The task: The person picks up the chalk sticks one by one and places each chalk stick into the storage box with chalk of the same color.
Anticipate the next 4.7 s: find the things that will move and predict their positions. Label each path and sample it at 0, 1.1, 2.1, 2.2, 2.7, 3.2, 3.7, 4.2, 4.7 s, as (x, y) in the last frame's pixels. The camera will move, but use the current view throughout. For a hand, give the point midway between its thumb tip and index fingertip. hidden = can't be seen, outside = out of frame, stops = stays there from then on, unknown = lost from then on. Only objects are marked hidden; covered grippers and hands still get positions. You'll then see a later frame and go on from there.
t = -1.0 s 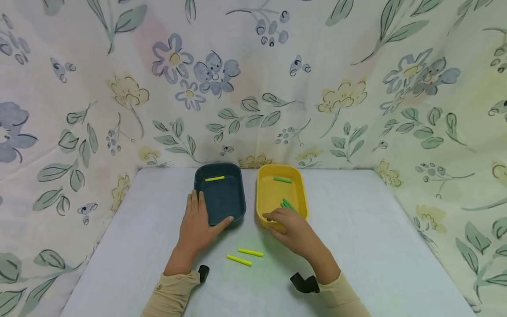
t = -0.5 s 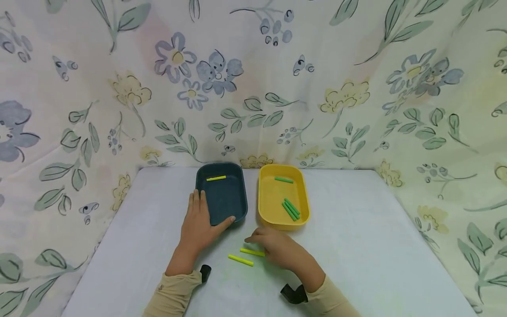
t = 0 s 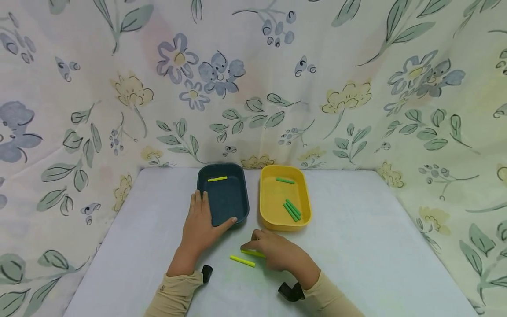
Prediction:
yellow chalk stick: (253, 253) (254, 254) (251, 244) (250, 244) (254, 231) (260, 216) (258, 210) (254, 204) (249, 200)
right hand: (254, 257) (252, 255) (247, 246) (247, 245) (251, 231) (259, 216) (256, 209) (252, 203) (247, 199)

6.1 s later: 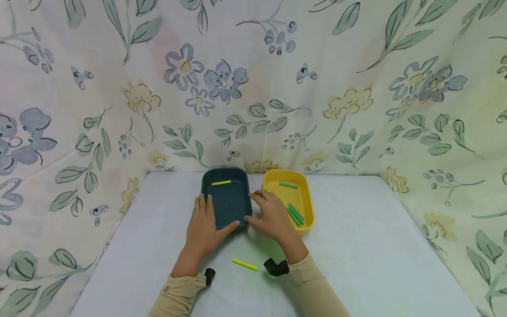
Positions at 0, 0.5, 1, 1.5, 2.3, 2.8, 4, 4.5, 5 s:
right hand: (246, 207) (245, 221) (248, 251) (247, 267) (246, 269) (245, 269) (245, 267) (243, 266) (245, 258)

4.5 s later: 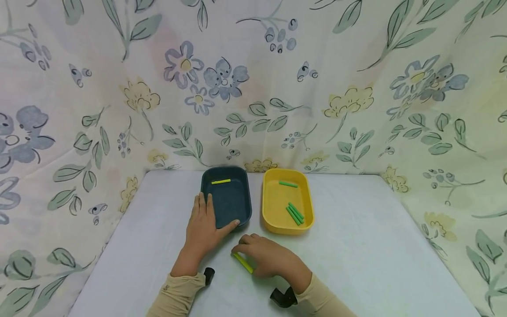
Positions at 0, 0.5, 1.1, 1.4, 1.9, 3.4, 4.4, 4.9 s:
yellow chalk stick: (242, 262) (246, 255) (249, 250) (251, 245) (252, 239) (251, 222) (218, 221) (218, 221)
right hand: (243, 265) (244, 257) (247, 251) (250, 246) (251, 241) (249, 223) (248, 218) (253, 217)

